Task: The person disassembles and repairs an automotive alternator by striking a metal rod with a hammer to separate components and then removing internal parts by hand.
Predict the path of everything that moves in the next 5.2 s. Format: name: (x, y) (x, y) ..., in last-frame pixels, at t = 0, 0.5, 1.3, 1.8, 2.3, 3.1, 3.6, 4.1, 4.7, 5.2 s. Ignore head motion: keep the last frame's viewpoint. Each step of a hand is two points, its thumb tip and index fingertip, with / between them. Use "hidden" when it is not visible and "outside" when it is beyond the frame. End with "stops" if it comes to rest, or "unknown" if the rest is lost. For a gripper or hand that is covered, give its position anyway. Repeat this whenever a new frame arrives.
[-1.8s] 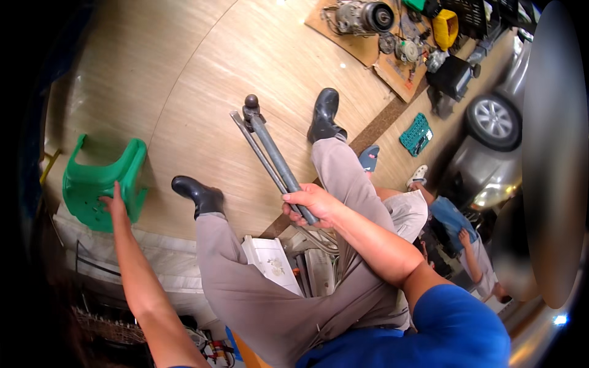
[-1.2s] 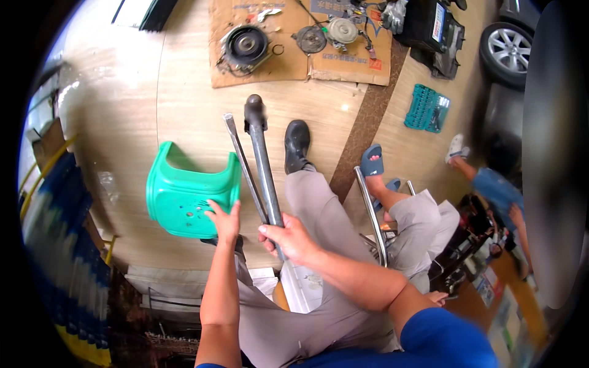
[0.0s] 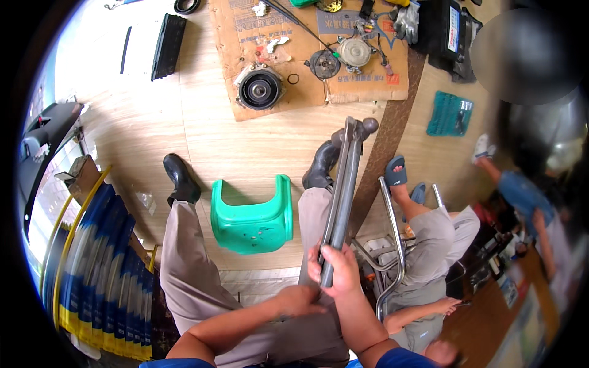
green plastic stool: (251, 219) (249, 213) (266, 210) stops
ball-peen hammer: (345, 198) (326, 144) (344, 195) (304, 208) (298, 160) (295, 142) (293, 143) (320, 153) (331, 183) (317, 201)
long flat-tipped metal rod: (337, 189) (315, 138) (330, 191) (288, 197) (207, 58) (260, 44) (264, 48) (266, 52) (265, 55) (264, 60)
left hand: (322, 303)/(311, 299) (270, 230)/(268, 200) (274, 181)/(275, 164) (287, 201)/(288, 197) (213, 42)/(215, 37) (271, 49)/(266, 44) (272, 54)/(270, 50) (277, 61)/(273, 51) (274, 64)/(271, 55) (274, 66)/(270, 58)
right hand: (327, 248)/(318, 243) (315, 186)/(308, 189) (319, 209)/(312, 210) (299, 218)/(294, 221) (295, 176)/(300, 184) (292, 132)/(296, 127) (289, 134)/(296, 126) (310, 136)/(313, 138) (302, 149)/(317, 148) (256, 146)/(291, 146)

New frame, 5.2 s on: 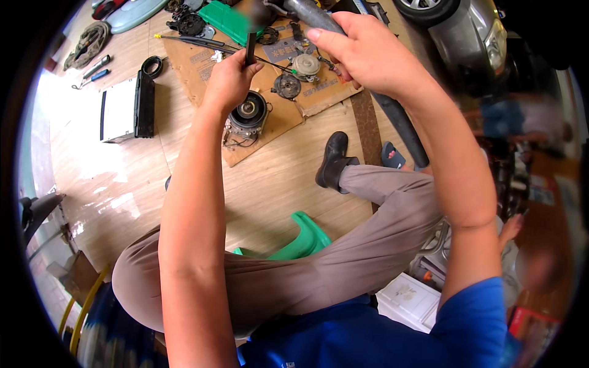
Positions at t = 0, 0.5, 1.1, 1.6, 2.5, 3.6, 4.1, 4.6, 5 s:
ball-peen hammer: (366, 70) (367, 71) (412, 153) (416, 183) (417, 186) (398, 168) (401, 164) (379, 166) (395, 173)
long flat-tipped metal rod: (248, 64) (248, 68) (227, 58) (251, 75) (255, 82) (267, 93) (269, 94) (264, 92) (263, 88)
left hand: (260, 64)/(253, 63) (260, 67)/(252, 67) (243, 54)/(236, 55) (265, 75)/(259, 72) (267, 82)/(260, 78) (280, 96)/(272, 93) (278, 96)/(270, 94) (273, 94)/(266, 90) (273, 94)/(264, 91)
right hand: (303, 26)/(322, 41) (314, 34)/(322, 41) (413, 129)/(401, 128) (421, 148)/(410, 155) (421, 152)/(411, 159) (389, 143)/(381, 134) (387, 139)/(378, 119) (361, 142)/(359, 130) (388, 137)/(375, 134)

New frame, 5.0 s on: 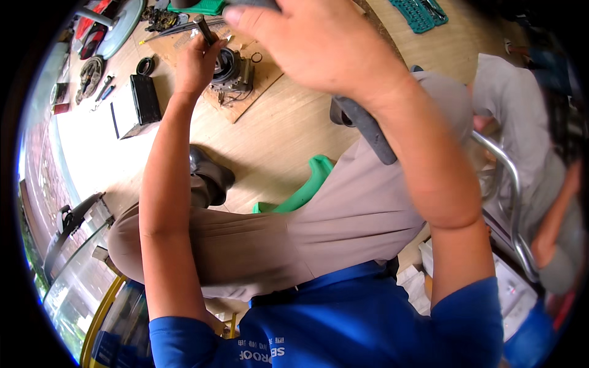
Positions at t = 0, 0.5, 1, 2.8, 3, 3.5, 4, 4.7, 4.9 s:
ball-peen hammer: (322, 60) (348, 95) (298, 69) (404, 82) (375, 59) (370, 26) (348, 22) (343, 18) (343, 16)
long flat-tipped metal rod: (211, 42) (210, 42) (210, 43) (188, 37) (191, 36) stops
left hand: (222, 43)/(216, 44) (221, 41)/(216, 41) (219, 42)/(214, 40) (197, 28)/(192, 30) (201, 27)/(194, 32) (203, 26)/(195, 31) (204, 25)/(196, 31) stops
right hand: (242, 13)/(265, 23) outside/(273, 12) (220, 33)/(252, 39) outside outside outside outside/(318, 4) (309, 3)/(331, 22) (312, 4)/(330, 24)

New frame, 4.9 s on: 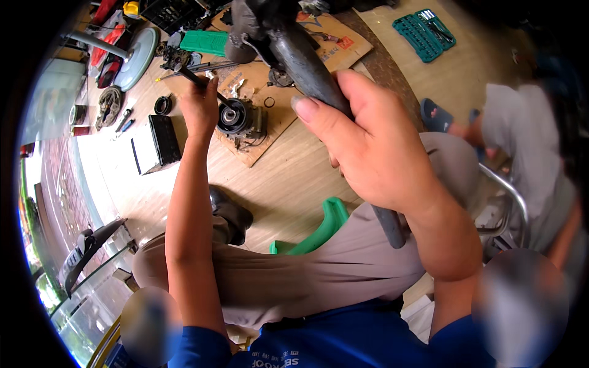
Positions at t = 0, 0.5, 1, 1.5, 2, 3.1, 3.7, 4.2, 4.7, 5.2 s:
ball-peen hammer: (331, 110) (348, 118) (359, 133) (351, 100) (337, 89) (350, 96) (346, 138) (343, 125) (322, 123) (307, 121)
long flat-tipped metal rod: (203, 86) (154, 149) (244, 193) (227, 198) (208, 198) (202, 190) (219, 198) (230, 212) stops
left hand: (216, 79)/(208, 83) (180, 149)/(176, 148) (254, 199)/(249, 202) (234, 205)/(229, 206) (216, 206)/(212, 205) (216, 193)/(212, 195) (235, 210)/(232, 200) (247, 226)/(244, 211) stops
right hand: (298, 103)/(321, 117) (327, 81)/(325, 105) (345, 95)/(341, 110) (344, 77)/(336, 91) (332, 62)/(327, 76) (334, 64)/(329, 78) (326, 122)/(330, 127) (332, 111)/(339, 112) (314, 110)/(325, 105) (298, 122)/(309, 114)

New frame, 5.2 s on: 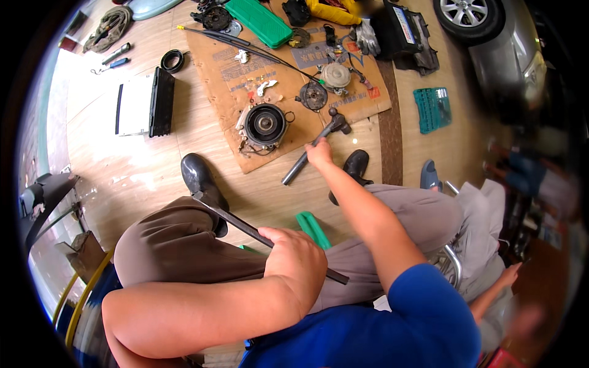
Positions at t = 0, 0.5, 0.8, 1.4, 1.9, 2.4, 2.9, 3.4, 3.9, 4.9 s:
long flat-tipped metal rod: (270, 242) (289, 239) (287, 245) (320, 216) (310, 191) (271, 128) (261, 124) (264, 123) (291, 138) (285, 144)
left hand: (296, 262)/(286, 246) (304, 271)/(300, 250) (317, 284)/(314, 250) (299, 267)/(293, 243) (329, 272)/(320, 257) (339, 284)/(327, 265) (313, 294)/(305, 281) (330, 284)/(321, 268) (325, 280)/(321, 269) (320, 283)/(318, 274)
right hand: (305, 145)/(316, 141) (326, 263)/(307, 220) (322, 307)/(292, 264) (310, 236)/(302, 206) (312, 199)/(311, 192) (282, 129)/(288, 113) (274, 125)/(283, 112) (276, 124)/(282, 111) (275, 119)/(286, 112) (271, 113)/(279, 116)

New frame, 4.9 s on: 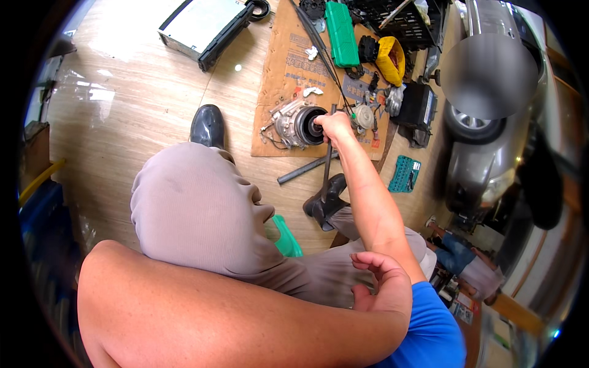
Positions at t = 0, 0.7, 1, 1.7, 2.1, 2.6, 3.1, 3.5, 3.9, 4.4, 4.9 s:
long flat-tipped metal rod: (329, 153) (334, 151) (340, 153) (341, 175) (313, 177) (298, 159) stops
left hand: (358, 278)/(355, 270) (358, 276)/(356, 268) (358, 278)/(357, 268) (342, 279)/(336, 261) (341, 279)/(335, 260) (340, 274)/(336, 261) (348, 269)/(340, 262) (343, 273)/(338, 265) (341, 275)/(334, 256) (339, 271)/(333, 256) (340, 265)/(337, 253)
right hand: (314, 118)/(319, 124) (315, 126)/(321, 124) (318, 128)/(330, 126) (327, 145)/(332, 146) (318, 148)/(319, 152) (321, 125)/(340, 115) (302, 143)/(320, 105) (297, 137)/(326, 108) (297, 137)/(327, 109) (301, 141)/(322, 107) (302, 143)/(321, 105)

